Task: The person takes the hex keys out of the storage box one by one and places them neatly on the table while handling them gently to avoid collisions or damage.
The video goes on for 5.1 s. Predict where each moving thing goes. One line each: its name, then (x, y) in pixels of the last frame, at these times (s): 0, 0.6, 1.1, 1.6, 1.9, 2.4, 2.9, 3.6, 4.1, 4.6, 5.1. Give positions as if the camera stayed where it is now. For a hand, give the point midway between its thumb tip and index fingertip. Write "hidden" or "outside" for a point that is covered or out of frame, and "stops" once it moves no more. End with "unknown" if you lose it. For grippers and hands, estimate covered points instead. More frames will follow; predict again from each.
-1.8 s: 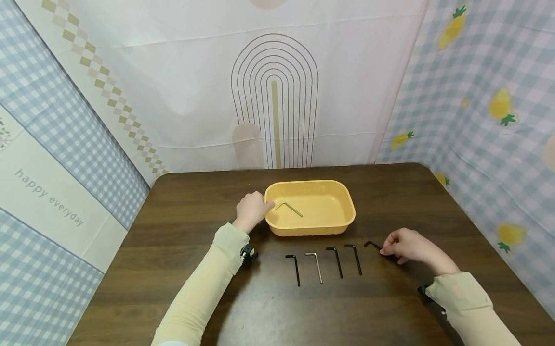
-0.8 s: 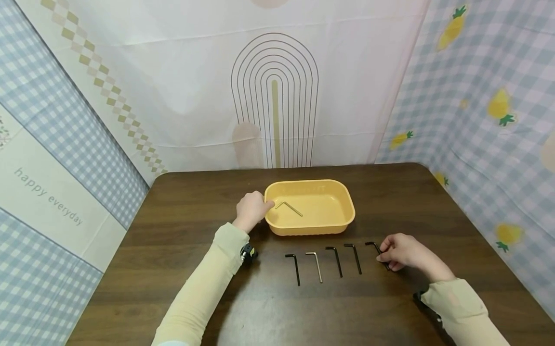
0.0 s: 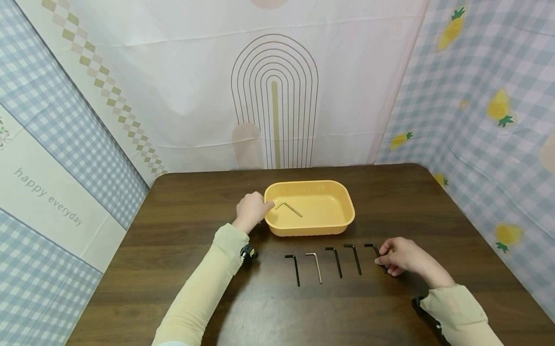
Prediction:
right hand: (381, 259) (380, 259) (383, 250) (382, 238) (371, 228) (350, 201) (328, 186) (309, 176) (300, 180) (291, 191) (289, 200)

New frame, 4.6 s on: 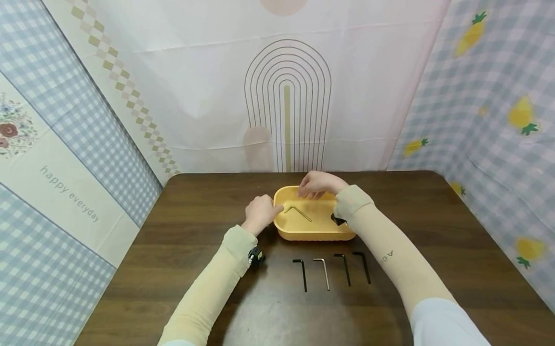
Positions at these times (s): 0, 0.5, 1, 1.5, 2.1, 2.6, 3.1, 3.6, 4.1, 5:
silver hex key: (301, 212) (301, 212) (301, 212) (300, 213) (300, 213) (300, 214) (299, 212) (300, 212) (303, 209) (315, 194)
right hand: (300, 195) (298, 204) (304, 208) (301, 212) (301, 213) (301, 213) (302, 212) (302, 212) (303, 210) (320, 196)

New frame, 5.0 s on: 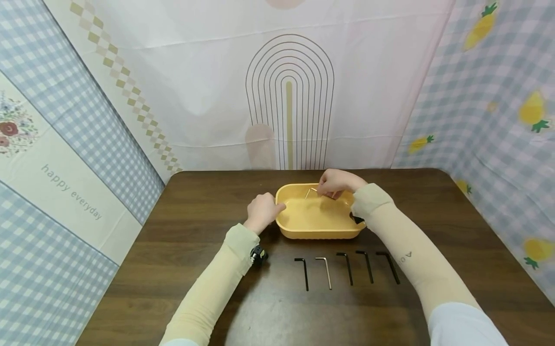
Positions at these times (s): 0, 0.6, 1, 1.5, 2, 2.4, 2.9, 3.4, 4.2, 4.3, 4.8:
silver hex key: (318, 192) (355, 187) (385, 193) (413, 212) (422, 240) (422, 251) (419, 253) (418, 254) stops
right hand: (322, 194) (355, 190) (384, 193) (411, 213) (424, 240) (422, 251) (419, 255) stops

